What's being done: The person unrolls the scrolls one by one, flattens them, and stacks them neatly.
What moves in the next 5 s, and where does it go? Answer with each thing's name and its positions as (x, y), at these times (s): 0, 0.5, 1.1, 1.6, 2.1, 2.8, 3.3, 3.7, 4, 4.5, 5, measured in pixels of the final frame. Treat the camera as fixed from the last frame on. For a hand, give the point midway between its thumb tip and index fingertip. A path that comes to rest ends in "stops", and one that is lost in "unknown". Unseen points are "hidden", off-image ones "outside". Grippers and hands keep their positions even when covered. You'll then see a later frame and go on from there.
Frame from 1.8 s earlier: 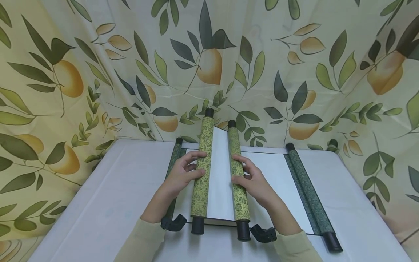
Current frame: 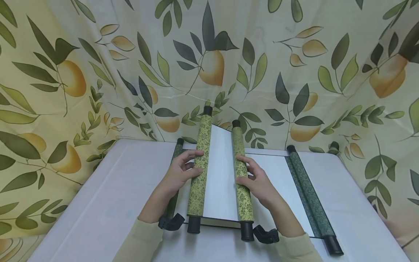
left hand: (210, 162) (209, 161) (208, 160) (206, 159) (206, 158) (204, 157) (202, 157) (200, 156) (199, 155) stops

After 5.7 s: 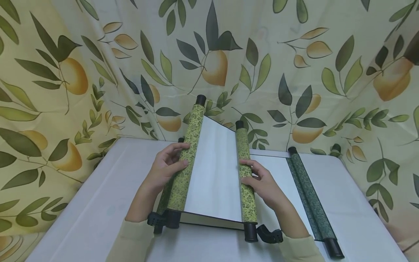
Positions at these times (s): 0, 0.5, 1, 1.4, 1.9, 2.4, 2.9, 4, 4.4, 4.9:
light green patterned scroll: (215, 171) (215, 171) (215, 172) (214, 172) (214, 172) (213, 172) (212, 171) (216, 180) (218, 181) (220, 182)
left hand: (196, 154) (195, 155) (195, 154) (193, 154) (192, 153) (190, 152) (188, 152) (189, 157) (191, 164) (195, 167)
right hand: (247, 169) (246, 170) (246, 172) (246, 171) (247, 171) (248, 171) (247, 171) (257, 179) (260, 180) (262, 181)

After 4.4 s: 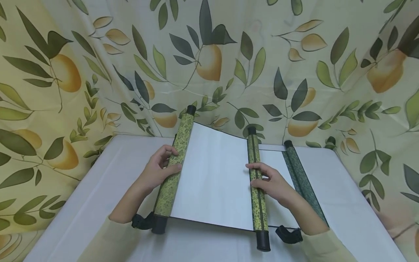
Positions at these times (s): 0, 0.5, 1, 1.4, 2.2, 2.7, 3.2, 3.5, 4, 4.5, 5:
left hand: (188, 160) (191, 163) (190, 166) (187, 168) (183, 170) (182, 170) (182, 169) (183, 169) (179, 166) (177, 167) (175, 165)
right hand: (256, 174) (258, 175) (264, 173) (266, 173) (270, 172) (272, 173) (274, 173) (274, 173) (275, 171) (277, 172) (278, 170)

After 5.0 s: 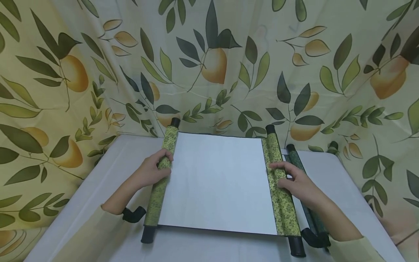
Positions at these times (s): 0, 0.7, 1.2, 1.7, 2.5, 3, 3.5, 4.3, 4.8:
left hand: (178, 165) (179, 165) (177, 164) (179, 165) (175, 167) (173, 165) (172, 169) (166, 168) (160, 167)
right hand: (281, 173) (283, 173) (285, 174) (286, 174) (287, 174) (289, 175) (289, 175) (292, 177) (292, 179)

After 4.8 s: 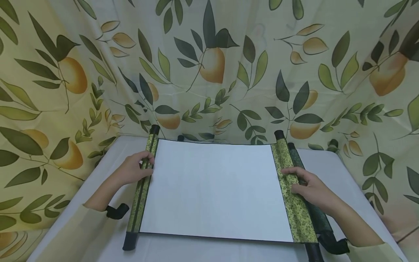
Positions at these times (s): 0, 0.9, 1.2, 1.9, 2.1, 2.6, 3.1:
light green patterned scroll: (217, 189) (218, 190) (217, 190) (215, 185) stops
left hand: (160, 167) (156, 166) (155, 164) (158, 160) (160, 158) stops
right hand: (292, 178) (294, 179) (293, 178) (287, 175) (284, 175) (282, 173) (281, 176)

